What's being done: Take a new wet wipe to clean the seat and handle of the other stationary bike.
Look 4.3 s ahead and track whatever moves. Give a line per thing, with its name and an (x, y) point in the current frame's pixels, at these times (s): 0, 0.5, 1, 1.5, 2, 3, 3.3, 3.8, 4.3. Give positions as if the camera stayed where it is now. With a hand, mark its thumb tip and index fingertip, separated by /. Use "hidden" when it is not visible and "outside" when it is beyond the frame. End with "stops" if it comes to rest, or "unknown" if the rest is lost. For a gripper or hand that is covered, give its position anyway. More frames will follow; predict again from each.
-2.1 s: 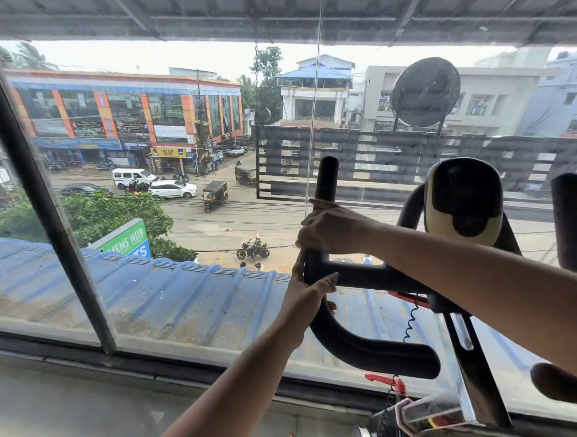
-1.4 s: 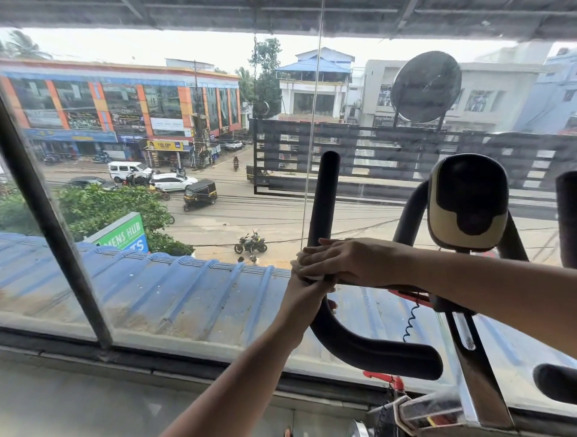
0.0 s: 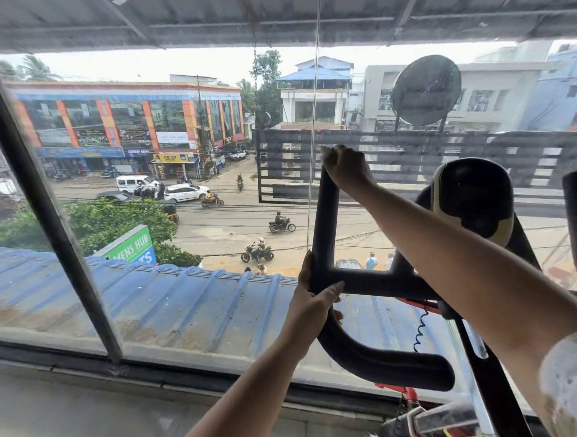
white wet wipe: (328, 150) (341, 203) (337, 252) (353, 266) (361, 270) (290, 349) (303, 309) (419, 403) hidden
left hand: (343, 286)/(315, 251) (339, 271)/(315, 241) (331, 222)/(316, 211) (337, 226)/(313, 198) (336, 228)/(313, 199) (342, 233)/(320, 200) stops
right hand: (328, 151)/(329, 164) (337, 199)/(324, 212) (333, 254)/(339, 269) (373, 264)/(357, 268) (377, 279)/(358, 265) (295, 351)/(291, 338) (292, 326)/(307, 304) (406, 397)/(410, 385) (361, 320)/(373, 332)

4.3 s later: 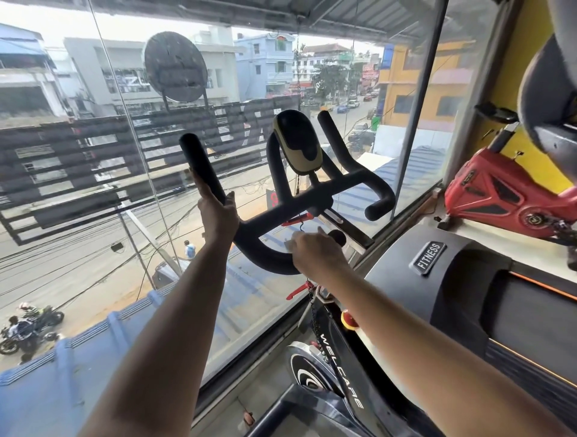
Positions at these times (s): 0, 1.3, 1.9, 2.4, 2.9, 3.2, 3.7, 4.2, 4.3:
white wet wipe: hidden (283, 228) (294, 212) hidden hidden hidden (290, 180) (316, 179) (323, 174)
left hand: (231, 197)/(191, 171) (271, 210)/(259, 189) (260, 210)/(212, 191) (273, 217)/(212, 193) (272, 218)/(215, 194) (280, 217)/(246, 183) (291, 168)/(269, 153) (293, 184)/(277, 152) (293, 185)/(276, 154)
right hand: (292, 236)/(299, 241) (286, 225)/(280, 214) (305, 201)/(308, 183) (263, 215)/(251, 220) (277, 173)/(279, 180) (283, 164)/(279, 162) (297, 192)/(285, 185) (327, 177)/(316, 176) (334, 167)/(329, 167)

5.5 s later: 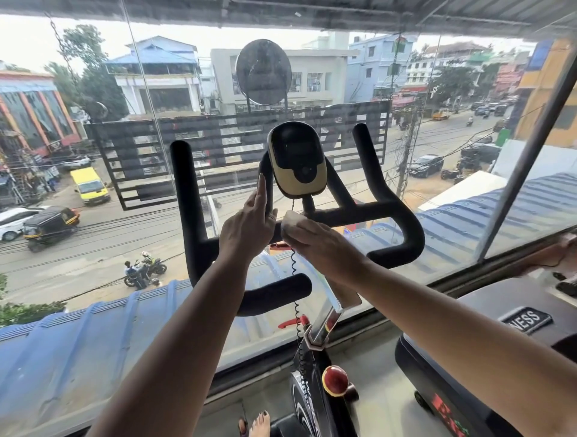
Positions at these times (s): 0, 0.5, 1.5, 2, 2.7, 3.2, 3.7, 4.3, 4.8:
white wet wipe: hidden (341, 236) (296, 250) (315, 251) (348, 187) (332, 207) (350, 155) (350, 175) (350, 191)
left hand: (273, 208)/(262, 170) (274, 202)/(262, 162) (273, 203)/(260, 166) (272, 203)/(260, 167) (292, 209)/(261, 167) (297, 213)/(262, 166) (297, 212)/(262, 165) (297, 210)/(261, 164) (311, 216)/(280, 169)
right hand: (304, 236)/(288, 229) (345, 225)/(347, 237) (318, 253)/(305, 252) (333, 236)/(316, 241) (361, 182)/(347, 179) (341, 196)/(335, 203) (351, 143)/(358, 152) (324, 162)/(320, 169) (361, 202)/(350, 194)

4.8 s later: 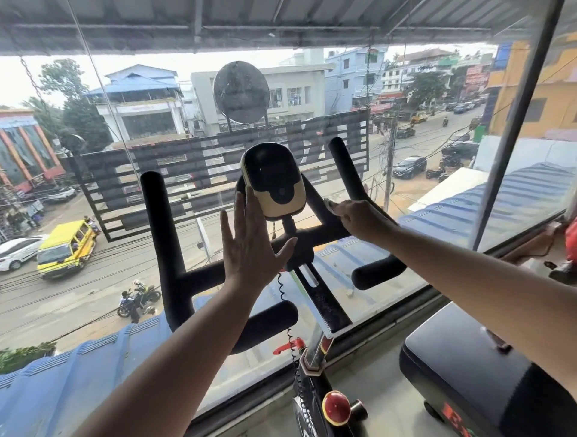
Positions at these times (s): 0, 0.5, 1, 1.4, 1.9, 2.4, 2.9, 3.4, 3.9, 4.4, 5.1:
white wet wipe: (332, 205) (354, 214) (355, 211) (368, 232) (347, 242) (329, 251) (349, 239) (350, 262) (350, 288) (354, 279) (405, 219)
left hand: (293, 237)/(256, 192) (332, 237)/(326, 192) (333, 236)/(335, 197) (337, 233)/(336, 197) (313, 217)/(305, 176) (309, 217)/(302, 179) (336, 226)/(331, 191) (342, 232)/(351, 205) stops
right hand: (344, 216)/(332, 209) (355, 227)/(349, 225) (364, 212)/(351, 214) (367, 229)/(370, 230) unknown

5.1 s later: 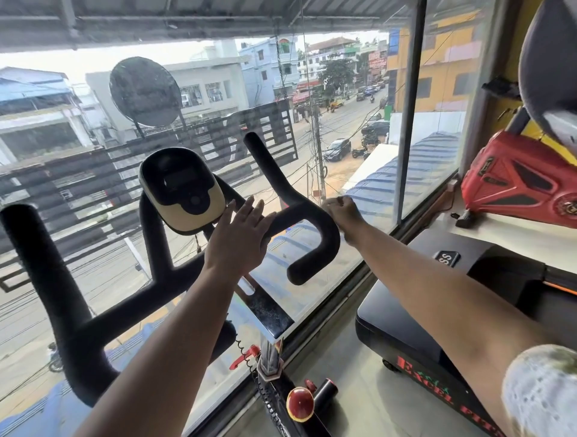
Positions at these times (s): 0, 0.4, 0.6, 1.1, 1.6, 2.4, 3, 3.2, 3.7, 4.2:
white wet wipe: (330, 205) (341, 226) (333, 233) (310, 253) (280, 280) (318, 179) (280, 158) (269, 151) (243, 137) (267, 180)
right hand: (328, 206)/(328, 205) (341, 221)/(331, 222) unknown

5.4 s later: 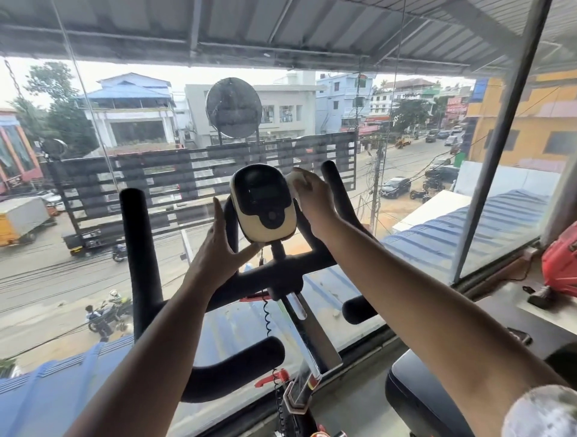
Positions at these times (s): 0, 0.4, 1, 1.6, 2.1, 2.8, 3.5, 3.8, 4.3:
white wet wipe: (296, 182) (290, 221) (283, 234) (258, 253) (229, 201) (255, 159) (285, 175) (295, 213) (292, 241)
left hand: (265, 244)/(216, 196) (261, 266)/(218, 204) (266, 277)/(219, 207) stops
right hand: (294, 179)/(290, 172) (292, 218)/(292, 201) (292, 248)/(283, 230) (276, 254)/(260, 249) (246, 221)/(236, 221) (271, 162)/(252, 160) (285, 173)/(272, 175) (296, 215)/(293, 219) (286, 245)/(284, 240)

